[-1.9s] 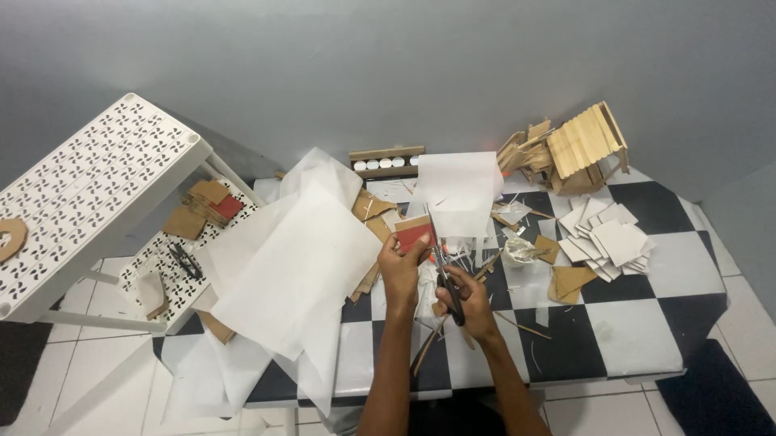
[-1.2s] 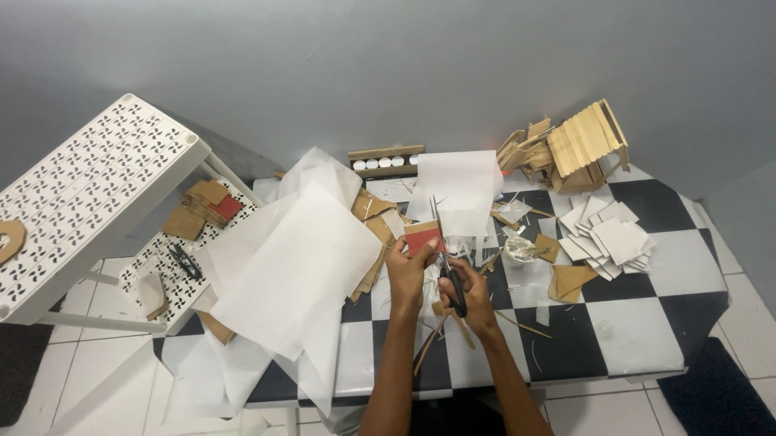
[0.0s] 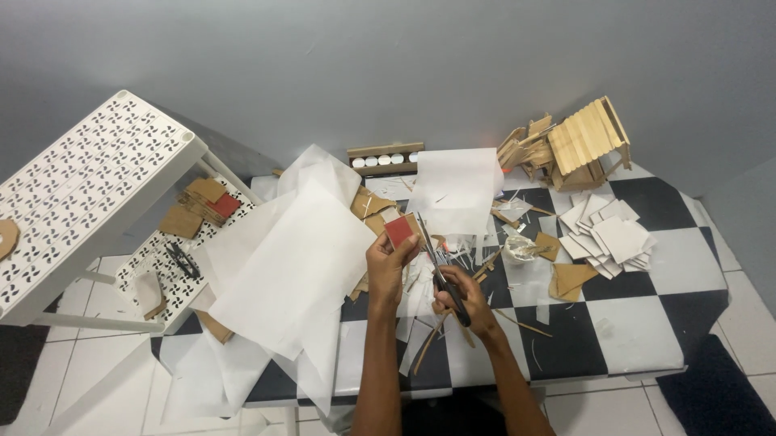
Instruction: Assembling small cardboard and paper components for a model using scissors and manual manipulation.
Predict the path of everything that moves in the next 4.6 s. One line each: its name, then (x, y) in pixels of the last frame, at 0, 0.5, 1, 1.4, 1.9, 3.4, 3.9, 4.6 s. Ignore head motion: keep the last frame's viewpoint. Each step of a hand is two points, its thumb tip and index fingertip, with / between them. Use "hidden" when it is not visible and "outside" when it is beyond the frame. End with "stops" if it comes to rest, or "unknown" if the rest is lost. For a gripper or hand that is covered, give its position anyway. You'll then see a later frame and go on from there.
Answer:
black-handled scissors: (440, 274) (441, 275) (444, 275) (449, 281) (447, 297) (466, 271) (470, 276) (464, 272)
small red and white cardboard square: (401, 231) (405, 231) (410, 234) (417, 241) (414, 256) (416, 246) stops
left hand: (419, 236)/(409, 225) (423, 236)/(407, 221) (428, 240)/(412, 226) (434, 251)/(420, 234) (432, 268)/(415, 246) (415, 249)/(431, 233) (399, 244)/(426, 235) (417, 248)/(417, 239)
right hand: (436, 293)/(431, 269) (436, 295)/(435, 271) (434, 295)/(434, 273) (438, 301)/(441, 279) (437, 317)/(437, 294) (472, 290)/(474, 271) (477, 298)/(477, 277) (454, 293)/(461, 265)

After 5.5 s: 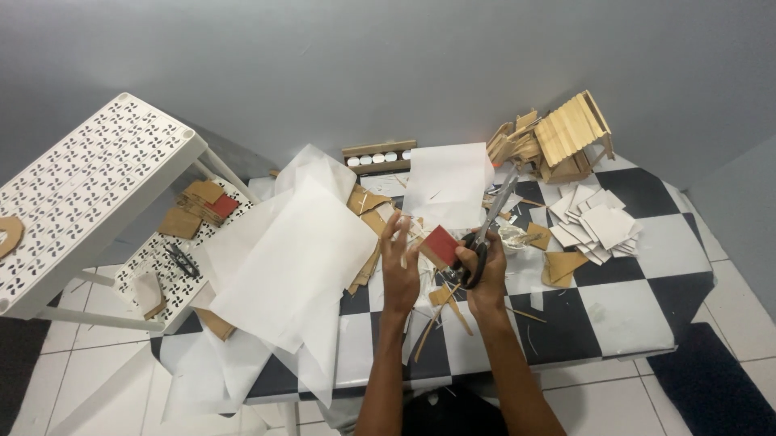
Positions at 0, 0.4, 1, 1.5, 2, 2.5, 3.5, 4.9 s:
black-handled scissors: (480, 236) (477, 241) (446, 271) (444, 264) (442, 264) (443, 256) (445, 266) (434, 273)
small red and white cardboard square: (440, 247) (434, 244) (413, 237) (416, 226) (416, 225) (419, 225) (407, 233) (409, 240)
left hand: (415, 244)/(410, 215) (430, 243)/(425, 231) (419, 234)/(404, 223) (425, 226)/(408, 212) (427, 226)/(407, 211) (429, 226)/(411, 210) (416, 232)/(403, 223) (412, 236)/(393, 229)
right hand: (457, 247)/(476, 230) (448, 252)/(471, 235) (433, 292)/(437, 267) (431, 284)/(434, 263) (431, 285)/(434, 266) (430, 275)/(434, 258) (431, 283)/(438, 265) (424, 291)/(427, 271)

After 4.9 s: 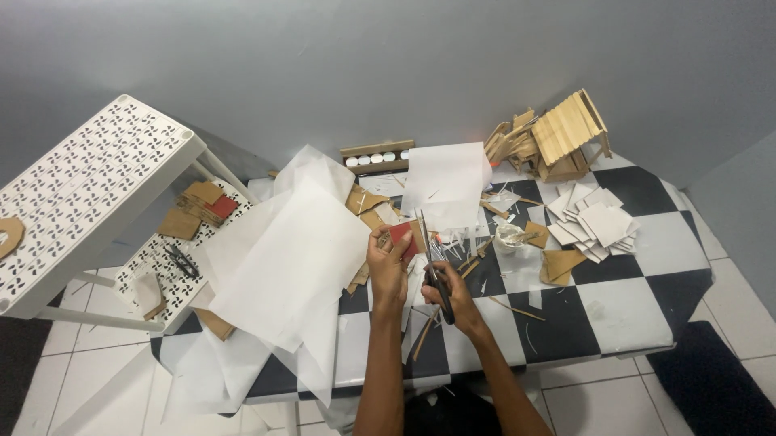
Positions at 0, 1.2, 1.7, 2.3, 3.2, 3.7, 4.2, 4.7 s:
black-handled scissors: (432, 271) (434, 267) (438, 265) (439, 269) (436, 266) (438, 249) (454, 247) (456, 272)
small red and white cardboard square: (406, 239) (405, 235) (397, 229) (398, 227) (400, 225) (388, 203) (388, 195) (421, 245)
left hand: (409, 234)/(390, 227) (409, 228)/(395, 220) (415, 231)/(395, 213) (413, 230)/(390, 211) (414, 230)/(391, 211) (399, 202)/(384, 194) (393, 190)/(385, 187) (425, 247)/(414, 237)
right hand: (421, 289)/(424, 269) (421, 286)/(427, 272) (432, 289)/(433, 268) (428, 291)/(430, 270) (427, 288)/(429, 271) (430, 274)/(441, 254) (460, 264)/(463, 247) (434, 246)/(438, 235)

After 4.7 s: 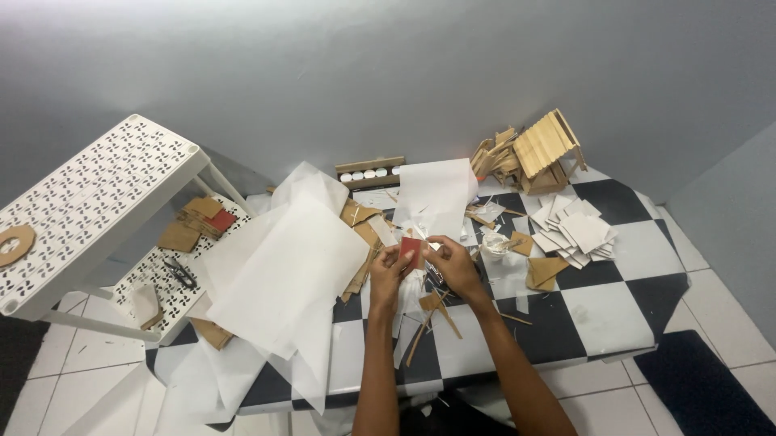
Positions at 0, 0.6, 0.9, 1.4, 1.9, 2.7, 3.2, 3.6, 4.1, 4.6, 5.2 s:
small red and white cardboard square: (412, 252) (423, 260) (426, 250) (413, 244) (419, 244) (426, 246) (429, 243) (431, 245) (434, 247) (460, 231) (582, 222)
left hand: (416, 252)/(405, 244) (423, 258)/(417, 251) (412, 249)/(404, 241) (413, 249)/(391, 233) (420, 249)/(409, 237) (428, 249)/(415, 232) (427, 243)/(416, 233) (423, 241)/(415, 235) (423, 240)/(418, 237) (453, 230)/(444, 229) (562, 218)/(568, 210)
right hand: (424, 252)/(427, 243) (435, 252)/(432, 250) (441, 246)/(437, 245) (442, 251)/(440, 248) (434, 254)/(433, 251) (438, 253)/(437, 252) (427, 255)/(431, 249) (429, 258)/(432, 253) (431, 259)/(432, 252) (475, 242)/(475, 229) (588, 236)/(602, 228)

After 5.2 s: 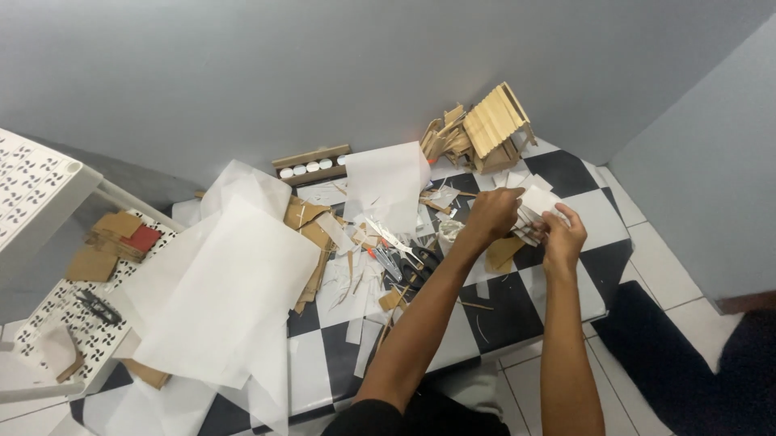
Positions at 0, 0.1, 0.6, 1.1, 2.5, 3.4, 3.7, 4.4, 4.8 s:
trimmed white paper sheet: (386, 184) (386, 184) (386, 184) (386, 184) (376, 175) (347, 201) (372, 211) (378, 200) (350, 163)
small brown cardboard piece: hidden hidden hidden hidden (354, 234) hidden hidden (313, 241) (309, 208)
left hand: (519, 200)/(523, 191) (523, 204)/(529, 194) (545, 211)/(541, 196) (403, 228)/(414, 208) (346, 229)/(342, 225) (342, 253)/(335, 242) (330, 250)/(316, 234) (323, 237)/(320, 233) (305, 194)/(300, 187)
right hand: (544, 215)/(557, 205) (542, 217)/(555, 206) (541, 212)/(539, 199) (424, 223)/(425, 209) (395, 202)/(395, 177) (370, 170)/(364, 140) (415, 186)/(399, 166) (446, 158)/(430, 147) (385, 219)/(368, 239)

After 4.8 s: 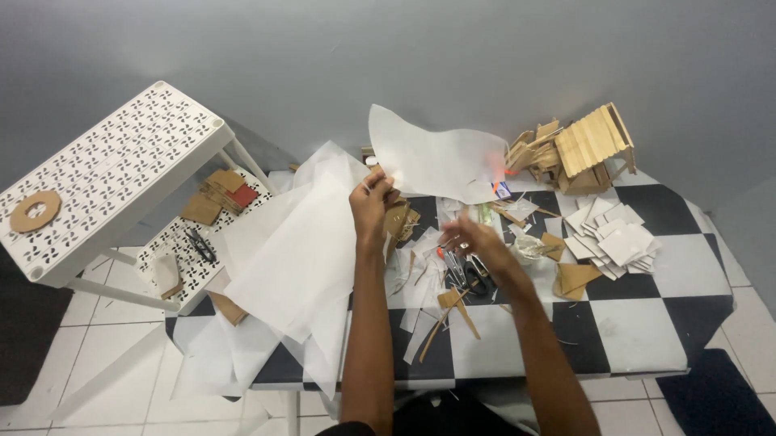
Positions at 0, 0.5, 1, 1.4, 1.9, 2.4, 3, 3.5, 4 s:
trimmed white paper sheet: (436, 159) (460, 191) (444, 199) stops
small brown cardboard piece: (390, 194) (418, 233) (411, 238) (409, 237) (412, 241) (414, 245) (418, 230) stops
left hand: (390, 180)/(386, 174) (417, 234)/(407, 215) (402, 228)/(403, 223) (412, 237)/(407, 224) (421, 236)/(405, 226) (405, 226)/(400, 223) (425, 233)/(393, 209) (419, 231)/(410, 222) (420, 231)/(415, 218)
right hand: (463, 216)/(441, 233) (435, 227)/(442, 215) (430, 220)/(429, 220) (432, 230)/(432, 221) (426, 233)/(437, 224) (426, 245)/(431, 239) (436, 225)/(439, 225) (431, 230)/(438, 226) (432, 230)/(439, 225)

